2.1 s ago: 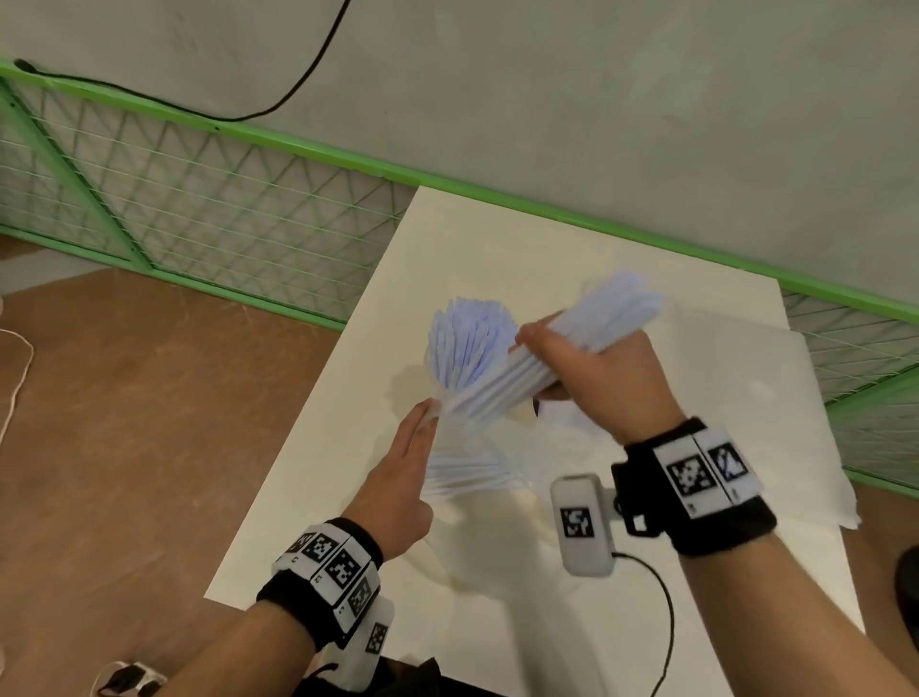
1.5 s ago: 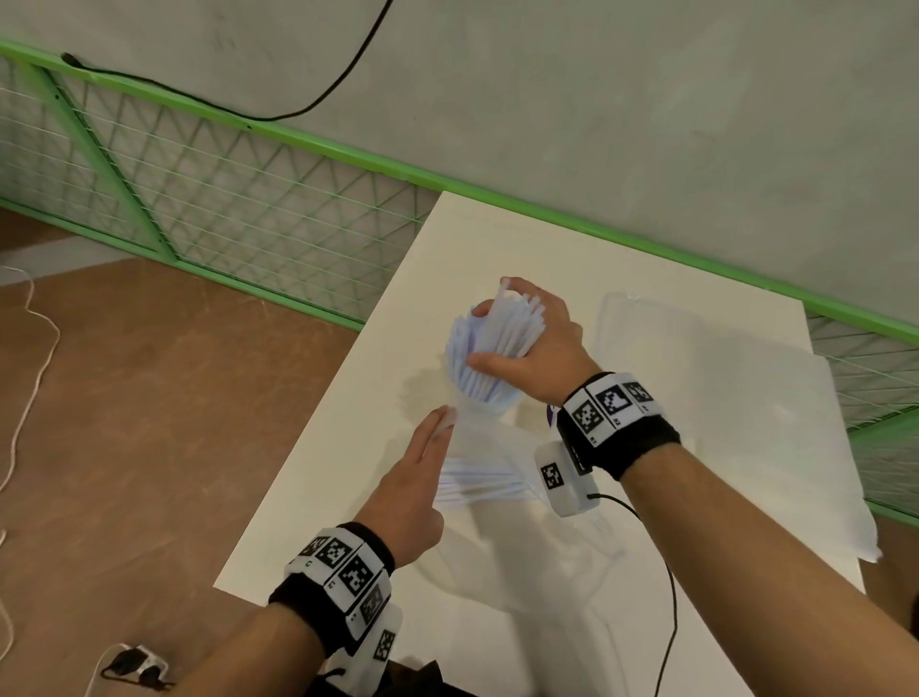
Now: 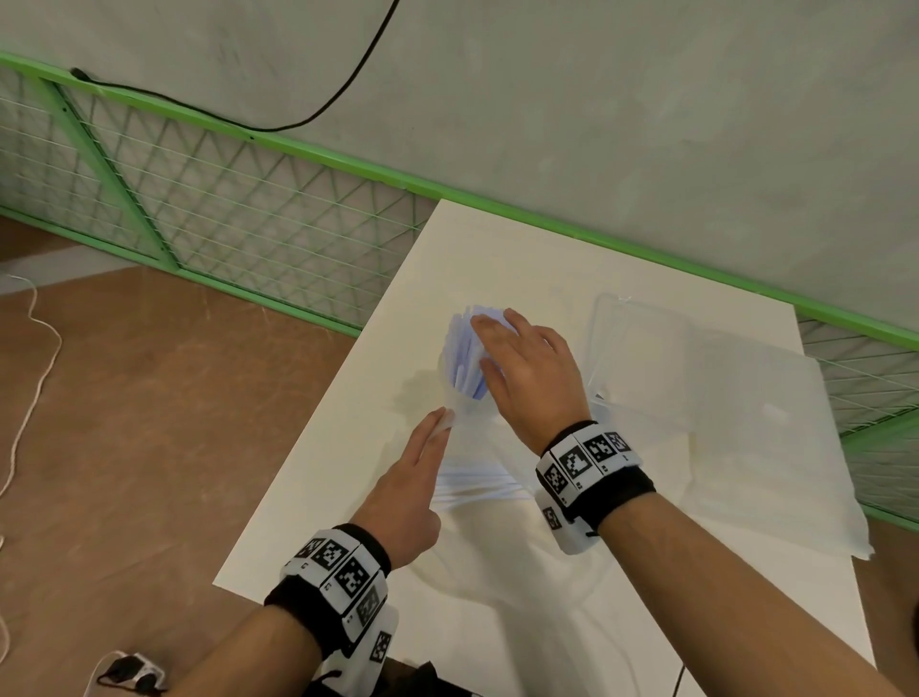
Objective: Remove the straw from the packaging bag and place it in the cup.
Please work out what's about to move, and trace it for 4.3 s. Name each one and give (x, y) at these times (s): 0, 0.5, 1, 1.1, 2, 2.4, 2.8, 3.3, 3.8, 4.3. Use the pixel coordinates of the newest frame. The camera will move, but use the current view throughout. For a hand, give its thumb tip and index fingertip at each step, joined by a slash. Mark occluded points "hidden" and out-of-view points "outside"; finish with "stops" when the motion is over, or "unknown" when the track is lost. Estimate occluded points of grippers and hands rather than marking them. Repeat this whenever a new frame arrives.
second bunch of blue wrapped straws: (484, 484) (484, 484) (484, 484) (484, 484) (437, 498) (485, 490) (546, 501) (612, 469) (589, 505) (615, 494)
thin clear plastic packaging bag: (507, 523) (504, 524) (498, 520) (496, 520) (503, 496) (477, 507) (490, 514) (502, 531) (488, 553) (502, 515)
left hand: (418, 510)/(451, 413) (419, 509)/(451, 411) (418, 507)/(449, 412) (413, 511)/(448, 415) (401, 514)/(443, 412) (394, 505)/(426, 402) (418, 520)/(455, 419) (407, 519)/(453, 449) (370, 627)/(423, 597) (422, 524)/(469, 514)
right hand: (494, 358)/(483, 323) (459, 380)/(465, 317) (447, 374)/(448, 336) (475, 378)/(450, 360) (438, 501)/(442, 489) (447, 474)/(441, 487) (520, 495)/(540, 517) (608, 433)/(611, 441) (572, 486)/(572, 504) (605, 471)/(601, 489)

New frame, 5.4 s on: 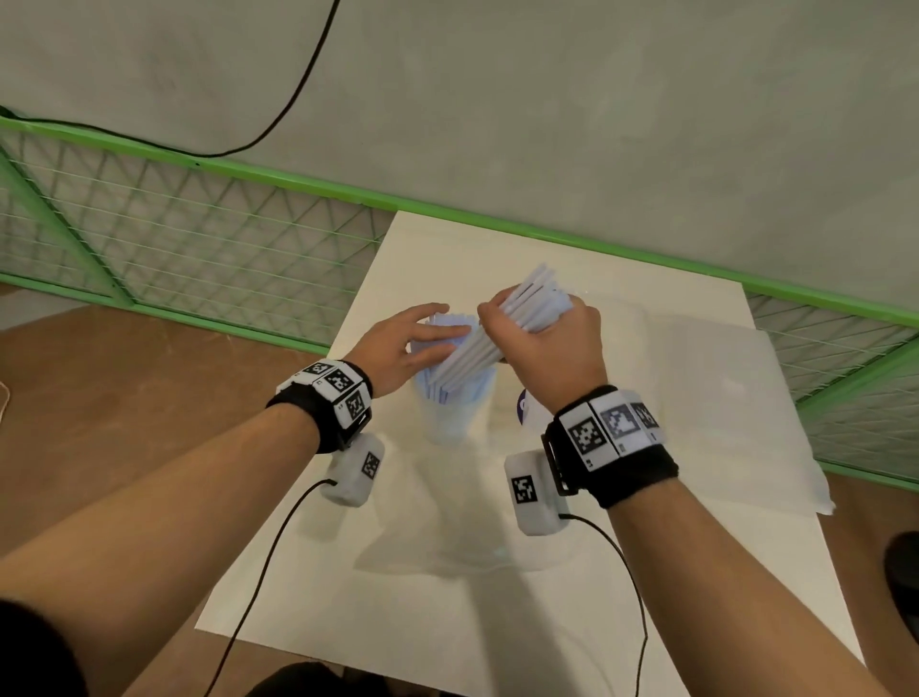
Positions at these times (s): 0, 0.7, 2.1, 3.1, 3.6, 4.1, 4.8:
second bunch of blue wrapped straws: (500, 331) (460, 346) hidden hidden hidden hidden hidden
left hand: (451, 349)/(467, 330) (437, 343)/(456, 309) (414, 394)/(433, 355) (414, 433)/(436, 354) (382, 432)/(444, 373) (395, 427)/(434, 351) (457, 400)/(442, 330)
right hand: (486, 306)/(488, 318) (421, 380)/(449, 300) (465, 360)/(462, 340) (479, 439)/(467, 374) (488, 448)/(452, 388) (466, 426)/(459, 388) (442, 385)/(445, 383)

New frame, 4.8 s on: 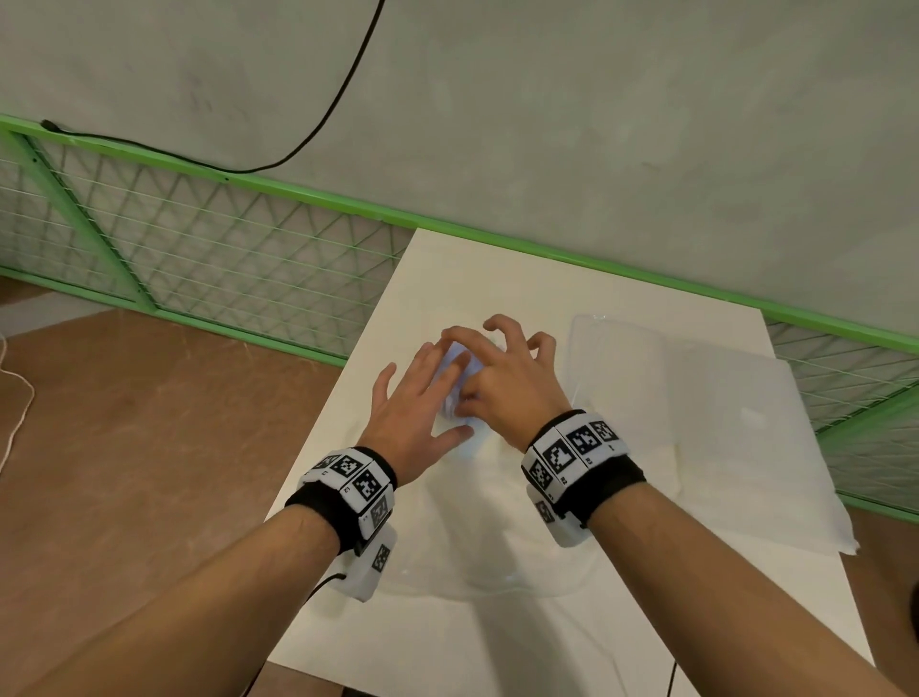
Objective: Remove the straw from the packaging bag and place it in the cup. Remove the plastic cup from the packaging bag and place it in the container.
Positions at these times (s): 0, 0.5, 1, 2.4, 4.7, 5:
translucent zip bag of clear straws: (754, 446) (754, 446) (754, 446) (754, 446) hidden (622, 531)
left hand: (472, 421)/(459, 351) (448, 436)/(454, 359) unknown
right hand: (457, 406)/(460, 404) (456, 335)/(457, 318) unknown

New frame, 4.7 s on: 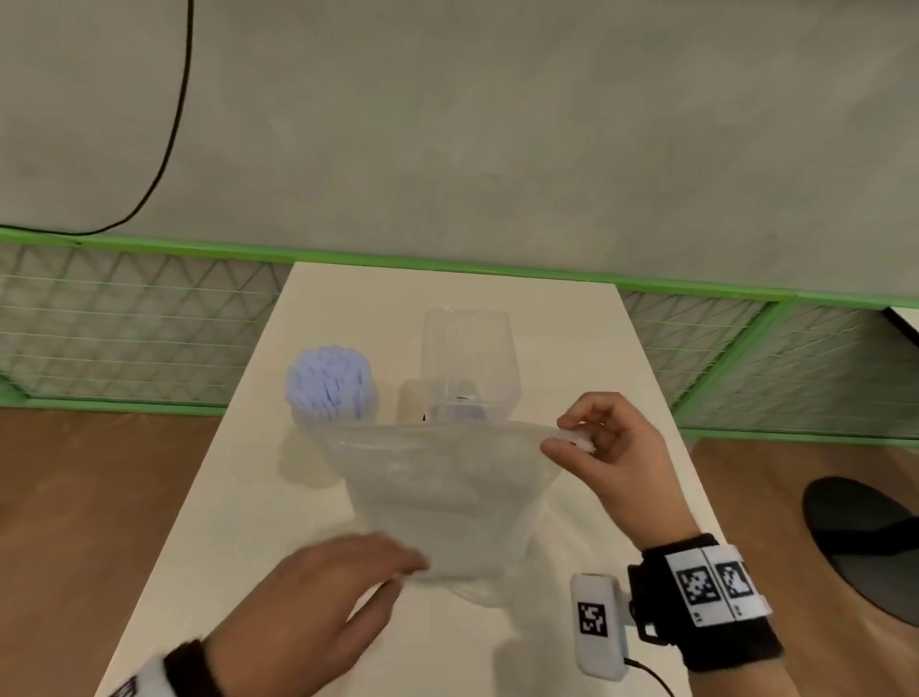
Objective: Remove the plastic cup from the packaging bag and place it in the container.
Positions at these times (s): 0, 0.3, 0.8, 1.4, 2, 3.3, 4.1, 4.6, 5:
translucent zip bag of clear straws: hidden (450, 480) (486, 482) (465, 480) (461, 477) (453, 508) (459, 507) (456, 501) (450, 494)

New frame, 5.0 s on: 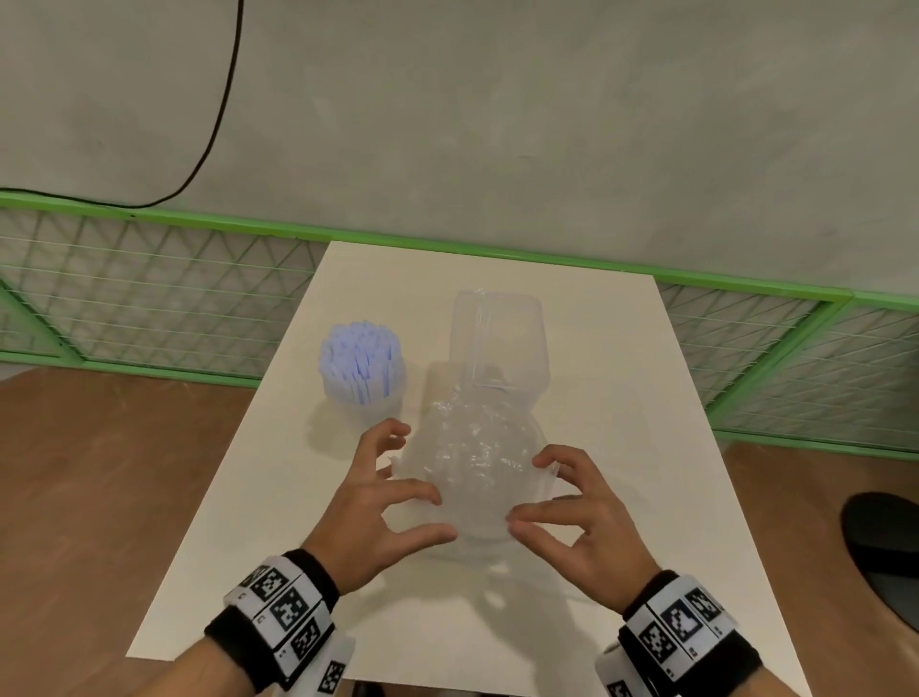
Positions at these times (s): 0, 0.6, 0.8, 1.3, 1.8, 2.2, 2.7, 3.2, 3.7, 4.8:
translucent zip bag of clear straws: (474, 471) (475, 469) (475, 477) (479, 486) (485, 466) (486, 443) (454, 443) (461, 446) (448, 450) (439, 441)
left hand: (455, 535)/(443, 510) (450, 534)/(416, 466) (457, 545)/(440, 416) (460, 555)/(453, 451) (479, 535)/(447, 443) (460, 528)/(432, 419) (438, 526)/(400, 415) (445, 518)/(420, 420) (441, 515)/(415, 447) (436, 506)/(414, 448)
right hand: (511, 523)/(505, 522) (500, 536)/(525, 432) (498, 541)/(520, 422) (498, 558)/(513, 463) (483, 539)/(511, 443) (475, 510)/(498, 453) (429, 521)/(469, 448) (431, 514)/(477, 452) (433, 532)/(489, 426) (472, 453)/(479, 426)

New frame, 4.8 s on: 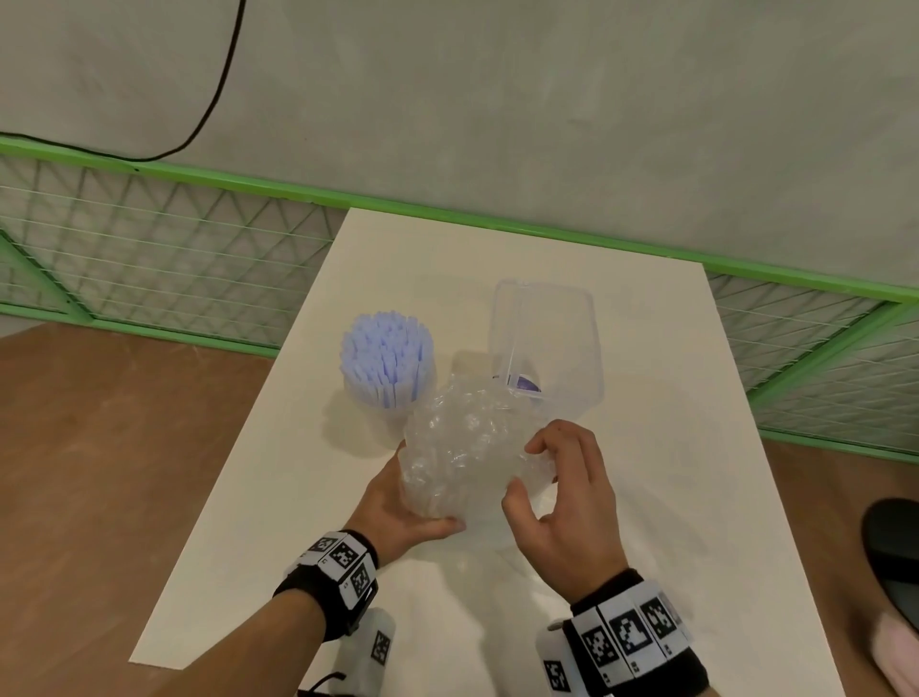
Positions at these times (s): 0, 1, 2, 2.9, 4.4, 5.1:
first bunch of clear straws: hidden (505, 398) (579, 341) (515, 331) stops
second bunch of clear straws: hidden hidden hidden hidden (542, 393) (694, 221)
right hand: (517, 483)/(526, 451) (513, 397)/(508, 388) (573, 266)/(569, 257) (517, 449)/(514, 404) (534, 348)/(538, 334) (801, 52)/(826, 35)

